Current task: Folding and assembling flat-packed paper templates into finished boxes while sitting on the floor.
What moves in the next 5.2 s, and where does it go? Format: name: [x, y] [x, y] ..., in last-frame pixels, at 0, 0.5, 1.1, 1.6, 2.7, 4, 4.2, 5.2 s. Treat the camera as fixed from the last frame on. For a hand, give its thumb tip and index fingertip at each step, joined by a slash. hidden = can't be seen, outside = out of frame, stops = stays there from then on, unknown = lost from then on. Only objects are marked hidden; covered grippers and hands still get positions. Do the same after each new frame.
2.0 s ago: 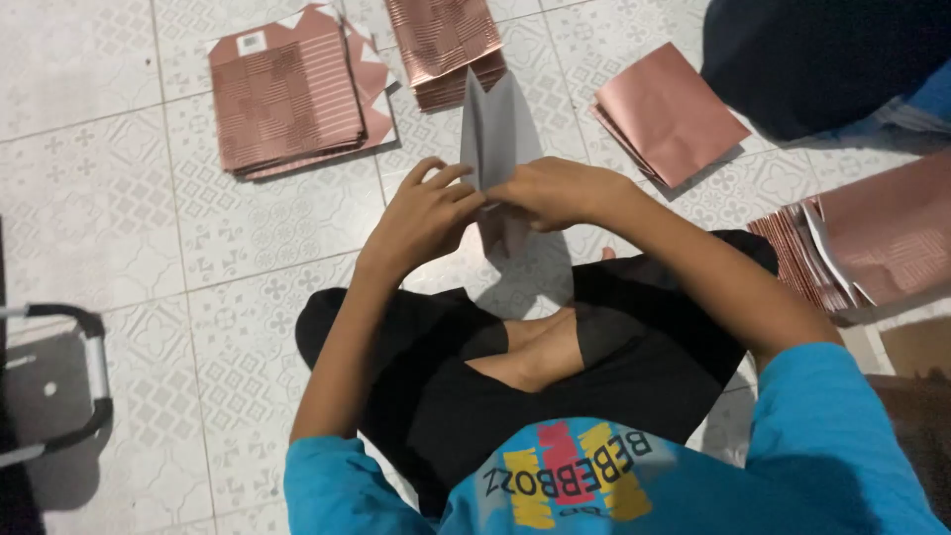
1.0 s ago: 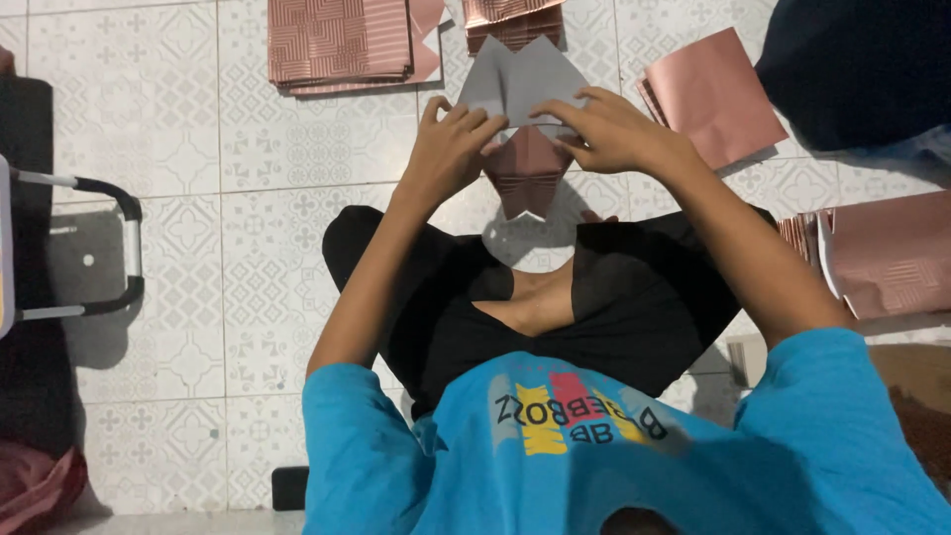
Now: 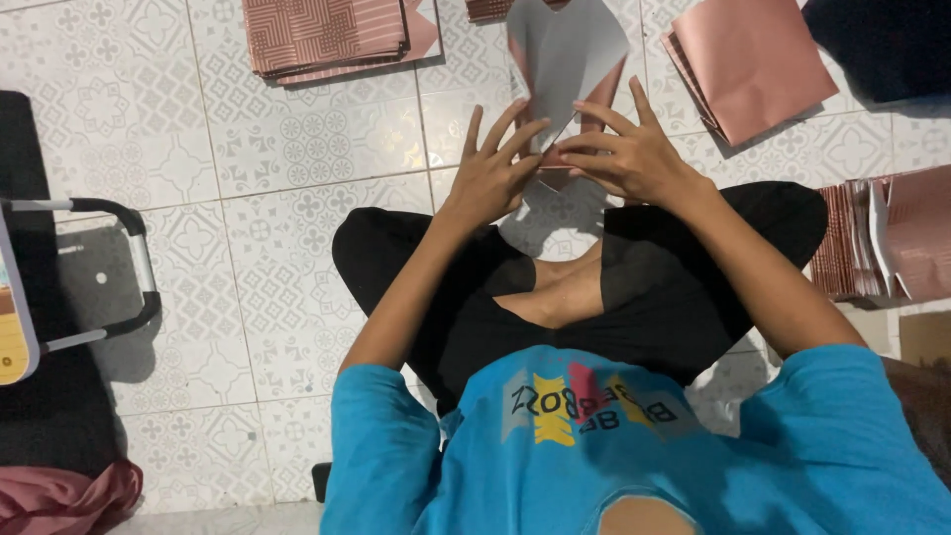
rose-gold paper box template with white inside: [565, 92] [561, 85] [550, 79] [558, 86] [552, 87] [536, 96] stops
left hand: [535, 169]/[540, 157] [543, 167]/[550, 147] [559, 172]/[562, 151] [548, 161]/[544, 151] [547, 172]/[543, 176] [515, 146]/[517, 142] [514, 143]/[520, 139] [528, 144]/[525, 139]
right hand: [571, 165]/[561, 156] [561, 168]/[552, 158] [581, 160]/[557, 149] [581, 161]/[569, 153] [583, 164]/[570, 156] [551, 153]/[557, 133] [554, 149]/[557, 131] [547, 143]/[545, 139]

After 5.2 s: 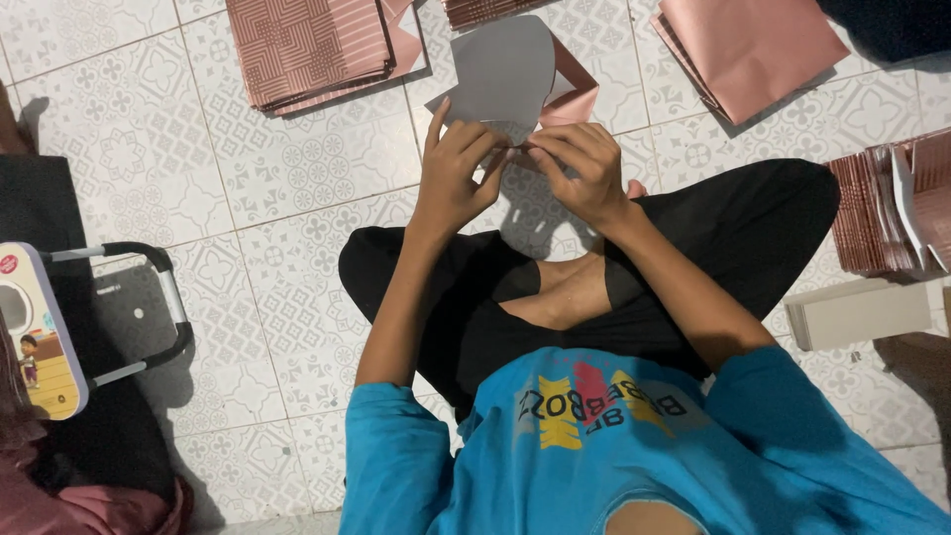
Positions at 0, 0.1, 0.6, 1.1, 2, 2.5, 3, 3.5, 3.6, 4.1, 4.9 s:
rose-gold paper box template with white inside: [514, 95] [510, 92] [509, 93] [506, 95] [495, 109] [485, 118] [482, 131] [487, 131] [484, 127] [484, 134] [496, 132]
left hand: [512, 149]/[508, 145] [524, 154]/[514, 140] [512, 146]/[513, 156] [512, 152]/[513, 161] [516, 166]/[516, 174] [517, 169]/[519, 179] [522, 174]/[526, 181] [525, 186]/[537, 183] [521, 185]/[535, 181] [530, 182]/[535, 187] [555, 199]/[522, 214]
right hand: [529, 147]/[527, 143] [527, 149]/[525, 148] [528, 154]/[526, 157] [527, 160]/[525, 160] [534, 169]/[527, 168] [535, 173]/[531, 171] [537, 179]/[531, 174] [546, 184]/[541, 181] [546, 186]/[543, 185] [550, 188]/[548, 185] [556, 180]/[556, 180]

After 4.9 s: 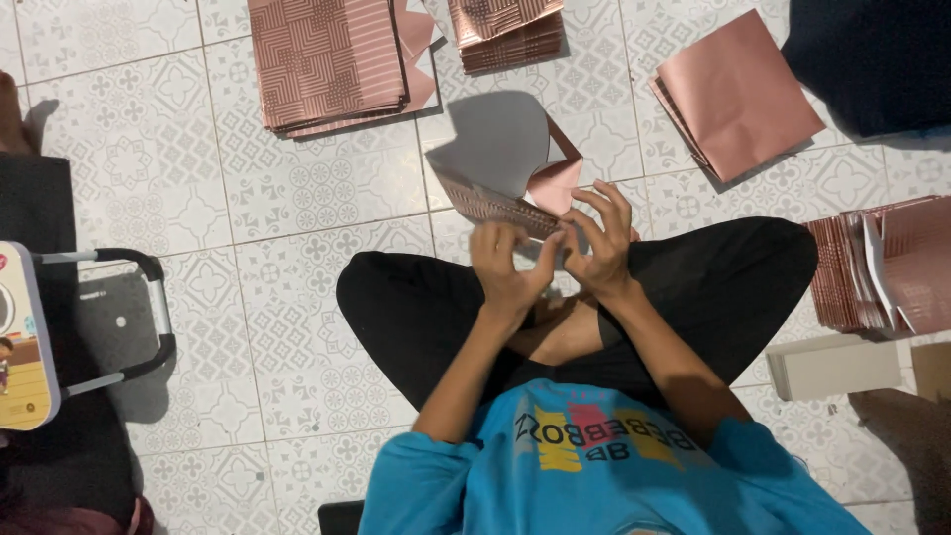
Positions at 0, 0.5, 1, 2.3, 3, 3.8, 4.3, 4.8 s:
rose-gold paper box template with white inside: [508, 168] [544, 179] [564, 140] [585, 136] [586, 137] [574, 141] stops
left hand: [562, 233]/[530, 246] [496, 208]/[502, 197] [521, 182]/[508, 158] [555, 203]/[563, 193] [557, 195]/[557, 195] [546, 200]/[554, 184] [547, 198]/[538, 194] [532, 198]/[544, 189]
right hand: [562, 216]/[562, 216] [553, 218]/[550, 210] [580, 195]/[563, 179] [590, 188]/[578, 184] [578, 185]/[584, 184] [565, 188]/[564, 183] [576, 189]/[600, 183] [564, 186]/[566, 184]

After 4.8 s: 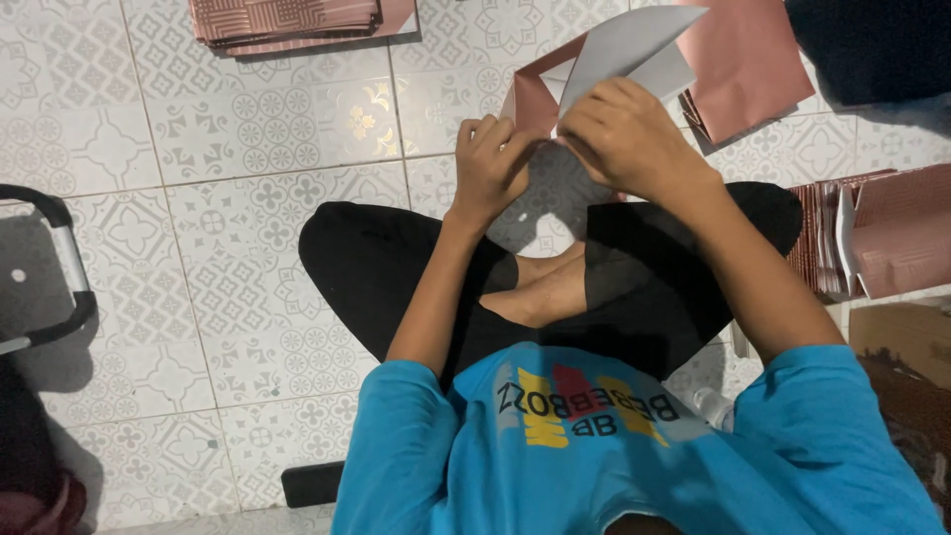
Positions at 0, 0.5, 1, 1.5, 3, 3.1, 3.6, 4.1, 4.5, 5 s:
rose-gold paper box template with white inside: [585, 83] [592, 90] [587, 91] [546, 98] [495, 81] [491, 85] [490, 88] [486, 85] [495, 87] [498, 79]
left hand: [525, 143]/[542, 133] [538, 147]/[529, 144] [527, 143]/[517, 140] [449, 121]/[474, 97] [474, 136]/[477, 117] [463, 138]/[467, 129] [465, 117]/[481, 103] [486, 142]/[486, 122] [496, 149]/[495, 132] [502, 150]/[505, 140]
right hand: [566, 132]/[571, 130] [568, 135]/[569, 134] [563, 136]/[573, 135] [627, 176]/[599, 115] [550, 152]/[508, 117] [557, 148]/[527, 118] [554, 122]/[520, 79] [528, 121]/[541, 112] [524, 134]/[522, 127] [513, 143]/[509, 137]

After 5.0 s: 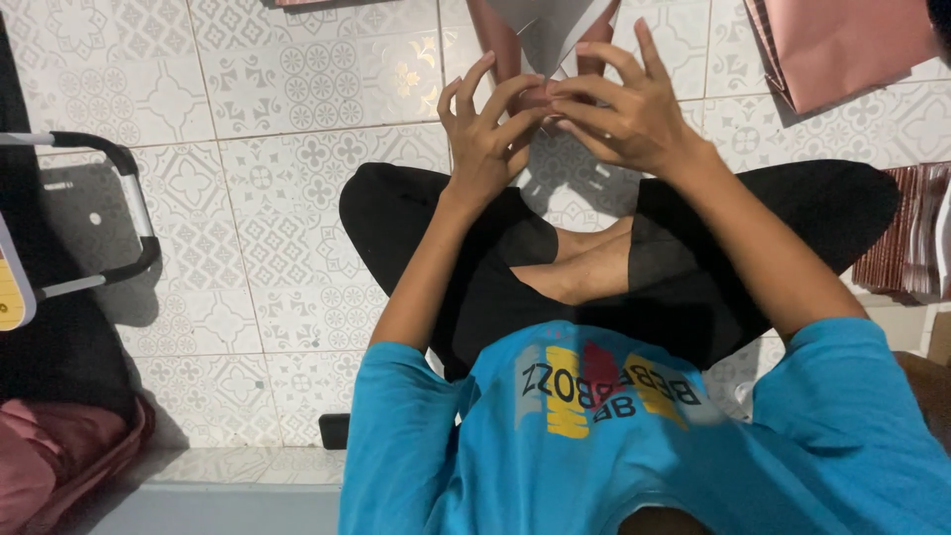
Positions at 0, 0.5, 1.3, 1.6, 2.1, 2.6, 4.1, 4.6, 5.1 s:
left hand: [544, 123]/[548, 110] [529, 126]/[528, 115] [526, 123]/[523, 111] [524, 127]/[520, 115] [527, 129]/[535, 111] [539, 118]/[530, 107] [506, 113]/[513, 79] [515, 117]/[508, 94] [525, 113]/[525, 97]
right hand: [559, 112]/[555, 105] [562, 111]/[557, 110] [564, 107]/[560, 102] [562, 111]/[562, 101] [551, 114]/[550, 109] [577, 105]/[561, 98] [522, 113]/[529, 89] [523, 114]/[535, 85] [532, 107]/[529, 99]

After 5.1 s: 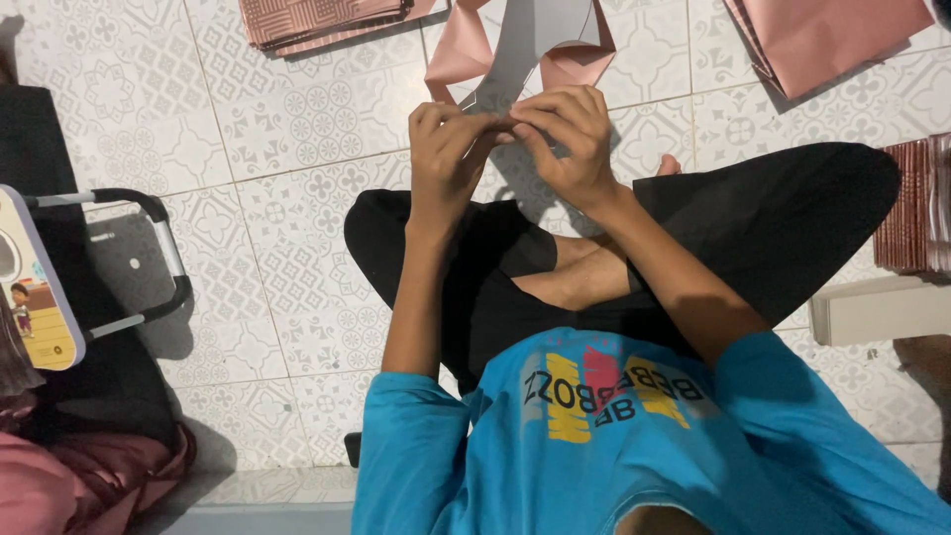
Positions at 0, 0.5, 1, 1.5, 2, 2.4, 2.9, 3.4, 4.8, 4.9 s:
rose-gold paper box template with white inside: [522, 48] [514, 45] [505, 45] [487, 61] [477, 73] [473, 72] [485, 71] [508, 78] [540, 75] [543, 74]
left hand: [508, 132]/[504, 117] [510, 125]/[511, 118] [508, 126]/[518, 129] [520, 130]/[518, 137] [500, 134]/[504, 139] [488, 147]/[504, 124] [512, 160]/[494, 138] [474, 153]/[457, 126] [547, 153]/[548, 142] [548, 154]/[549, 144]
right hand: [515, 126]/[510, 118] [524, 132]/[520, 124] [521, 128]/[519, 124] [527, 129]/[523, 133] [517, 141]/[519, 133] [529, 145]/[516, 140] [526, 151]/[514, 141] [542, 138]/[527, 127] [565, 141]/[564, 133] [568, 139]/[571, 136]

